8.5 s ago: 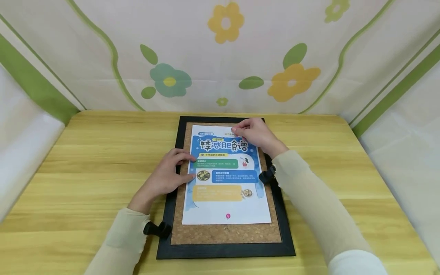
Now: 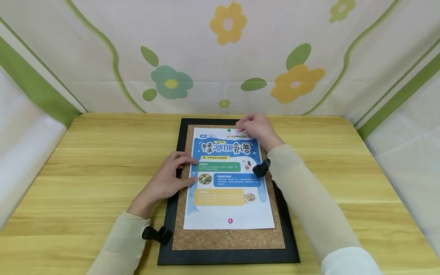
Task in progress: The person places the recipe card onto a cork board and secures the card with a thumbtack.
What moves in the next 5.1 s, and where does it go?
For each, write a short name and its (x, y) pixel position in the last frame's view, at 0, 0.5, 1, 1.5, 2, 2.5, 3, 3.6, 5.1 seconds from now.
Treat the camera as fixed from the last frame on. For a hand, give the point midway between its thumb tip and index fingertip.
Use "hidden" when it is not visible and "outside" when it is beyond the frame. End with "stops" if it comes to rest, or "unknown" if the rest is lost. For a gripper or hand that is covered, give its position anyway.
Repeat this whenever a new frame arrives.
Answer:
right hand: (239, 125) (265, 137) (291, 159) (313, 174) (311, 179) (310, 179) (310, 178) (308, 176) (308, 174)

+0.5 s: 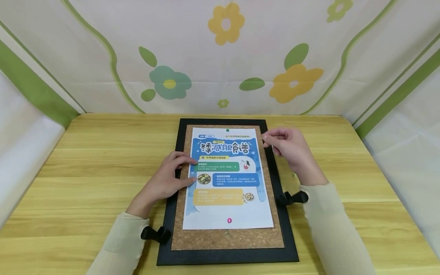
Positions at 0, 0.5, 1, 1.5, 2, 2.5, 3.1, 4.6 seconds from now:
right hand: (264, 136) (290, 159) (311, 173) (309, 178) (309, 178) (308, 177) (307, 176) (306, 173)

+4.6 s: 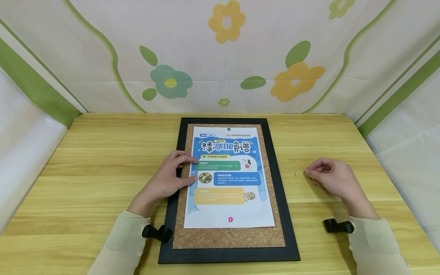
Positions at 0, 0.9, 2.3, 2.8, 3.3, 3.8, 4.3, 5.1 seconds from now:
white thumbtack: (305, 172) (295, 169) (269, 168) (265, 166) (262, 165) stops
right hand: (308, 172) (297, 171) (273, 170) (266, 166) stops

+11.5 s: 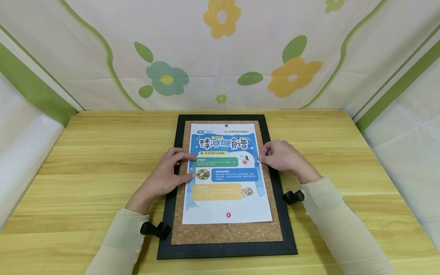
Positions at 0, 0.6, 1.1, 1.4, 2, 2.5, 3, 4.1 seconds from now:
pale blue thumbtack: hidden (293, 170) (293, 170) (294, 170) (294, 171) (293, 170) (293, 170) (263, 148)
left hand: (194, 168) (193, 168) (193, 168) (193, 168) (194, 170) (199, 181) (206, 182) (204, 187)
right hand: (261, 160) (273, 153) (295, 165) (297, 169) (296, 171) (294, 169) (294, 169) (264, 150)

